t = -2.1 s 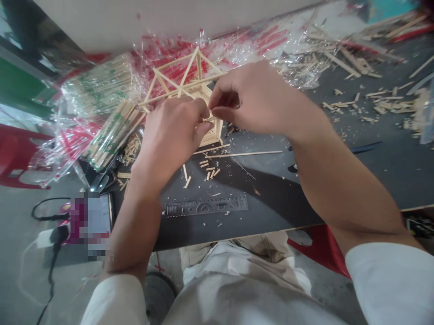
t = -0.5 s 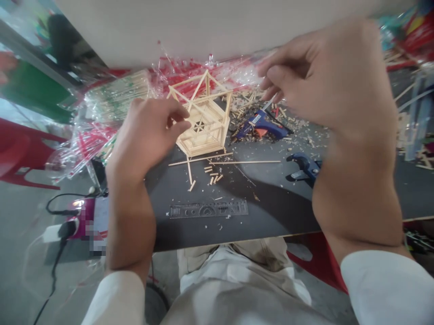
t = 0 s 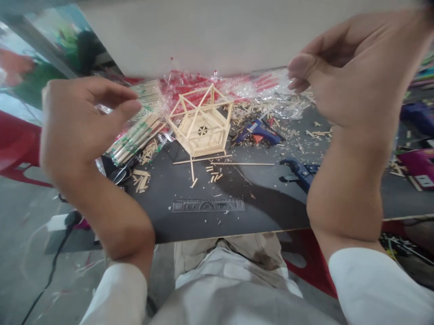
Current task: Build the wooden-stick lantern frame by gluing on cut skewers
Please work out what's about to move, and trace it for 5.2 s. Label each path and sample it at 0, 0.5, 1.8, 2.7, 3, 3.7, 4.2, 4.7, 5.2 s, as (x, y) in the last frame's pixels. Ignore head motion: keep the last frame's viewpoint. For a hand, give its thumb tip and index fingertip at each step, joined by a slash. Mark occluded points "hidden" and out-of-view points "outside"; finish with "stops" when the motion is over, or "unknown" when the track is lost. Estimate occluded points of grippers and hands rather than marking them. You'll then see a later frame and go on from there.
hexagonal wooden-stick lantern frame: (202, 123) (202, 123) (204, 123) (207, 129) (208, 130) (211, 124) (211, 121) (205, 121) (205, 121)
blue hot glue gun with orange trigger: (260, 132) (260, 132) (258, 129) (280, 116) (286, 113) (288, 111) (286, 110) (249, 117) (237, 119)
left hand: (136, 100)/(134, 96) (160, 125)/(157, 89) (192, 126)/(193, 124) (192, 120)/(192, 116) (195, 123)/(196, 114) (202, 147)/(207, 122) (201, 144)/(202, 120) (123, 137)/(119, 114) (141, 150)/(134, 131)
right hand: (285, 57)/(286, 70) (280, 126)/(276, 123) (259, 140)/(268, 131) (263, 132)/(280, 128) (271, 126)/(285, 130) (275, 125)/(282, 126) (274, 127)/(279, 124) (244, 137)/(248, 122) (235, 137)/(238, 122)

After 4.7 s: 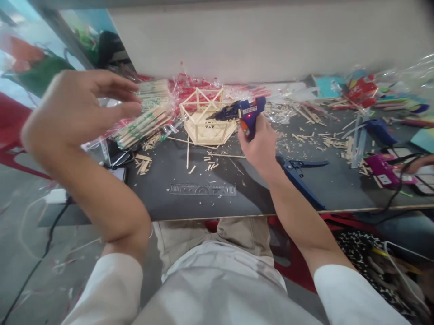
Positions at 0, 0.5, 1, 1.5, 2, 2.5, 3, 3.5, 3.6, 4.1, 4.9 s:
blue hot glue gun with orange trigger: (245, 112) (235, 113) (234, 113) (235, 114) (236, 114) (260, 110) (262, 110) (260, 111) (260, 110) (262, 109) (271, 108)
left hand: (141, 109)/(139, 93) (155, 121)/(147, 111) (153, 124)/(146, 113) (154, 126)/(147, 116) (155, 126)/(149, 116) (181, 134)/(179, 127) (186, 139)/(182, 131) (183, 139)/(178, 130) (183, 139)/(179, 129) (182, 139)/(178, 127) (199, 151)/(194, 149)
right hand: (239, 129)/(244, 117) (232, 129)/(235, 118) (232, 130)/(235, 116) (234, 130)/(238, 115) (235, 130)/(239, 116) (247, 125)/(263, 118) (261, 126)/(265, 118) (260, 127)/(263, 114) (261, 128)/(263, 114) (264, 127)/(266, 113) (259, 124)/(268, 120)

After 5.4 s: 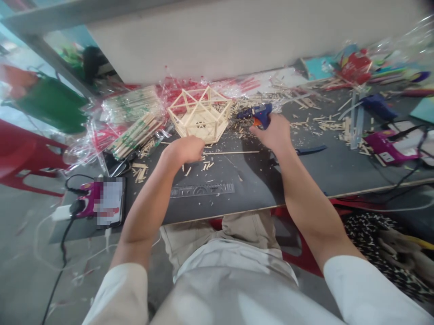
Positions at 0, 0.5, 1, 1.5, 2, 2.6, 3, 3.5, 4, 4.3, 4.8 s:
blue hot glue gun with orange trigger: (258, 114) (251, 124) (251, 123) (250, 123) (251, 122) (250, 122) (250, 123) (250, 123) (250, 123) (248, 123) (243, 122)
left hand: (197, 159)/(197, 160) (198, 159)/(201, 163) (206, 123)/(208, 123) (209, 120)/(213, 121) (210, 122)/(214, 120) (211, 122)/(216, 121) (211, 122)/(216, 119) (211, 124)/(215, 122) (214, 121)/(216, 120) (213, 123)/(217, 120) (219, 124)/(221, 120)
right hand: (251, 129)/(261, 123) (252, 130)/(258, 123) (252, 127)/(254, 120) (250, 126)/(252, 119) (250, 126)/(251, 118) (249, 126)/(250, 118) (248, 125)/(250, 118) (248, 126)/(249, 120) (245, 126)/(249, 121) (245, 126)/(248, 121) (244, 125)/(244, 126)

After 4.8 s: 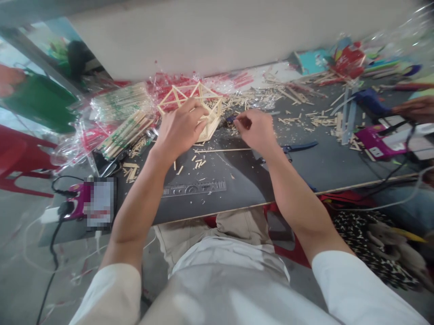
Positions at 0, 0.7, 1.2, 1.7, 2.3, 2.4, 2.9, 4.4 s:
blue hot glue gun with orange trigger: (233, 119) (233, 119) (233, 119) (240, 123) (246, 120) (248, 113) (248, 103) (205, 98)
left hand: (206, 123)/(208, 118) (197, 149)/(198, 151) (194, 158)/(195, 157) (187, 157)/(192, 158) (195, 148)/(198, 148) (196, 147)/(199, 146) (193, 144)/(194, 141) (199, 150)/(200, 150)
right hand: (234, 123)/(234, 124) (231, 128)/(227, 127) (236, 122)/(233, 122) (237, 127)/(246, 115) (239, 127)/(250, 121) (243, 123)/(254, 116) (236, 117)/(246, 108) (207, 112)/(208, 95)

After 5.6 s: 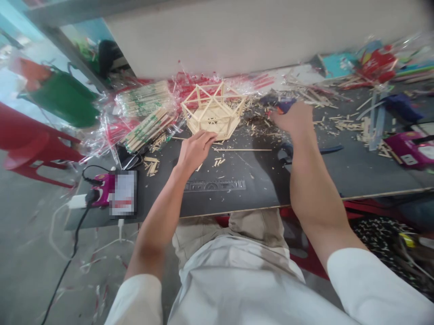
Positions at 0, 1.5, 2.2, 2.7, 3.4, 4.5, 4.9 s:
left hand: (214, 138)/(218, 138) (197, 130)/(196, 121) (200, 135)/(201, 127) (200, 135)/(202, 127) (201, 135)/(203, 124) (201, 134)/(203, 127) (203, 131)/(204, 131)

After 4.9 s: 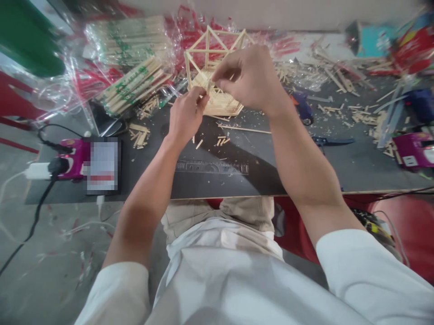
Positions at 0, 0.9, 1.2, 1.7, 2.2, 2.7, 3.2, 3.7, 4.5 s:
hexagonal wooden-stick lantern frame: (213, 70) (213, 70) (213, 70) (213, 70) (213, 70) (213, 70) (213, 70) (225, 76) (224, 82)
left hand: (207, 97)/(208, 98) (210, 95)/(206, 101) (211, 95)/(205, 101) (213, 96)/(205, 102) (210, 97)/(205, 100) (209, 98)/(204, 100) (206, 102)/(203, 102) (206, 104)/(206, 102) (190, 98)/(192, 86)
right hand: (215, 84)/(212, 87) (218, 82)/(210, 88) (214, 83)/(213, 83) (233, 68)/(238, 63) unknown

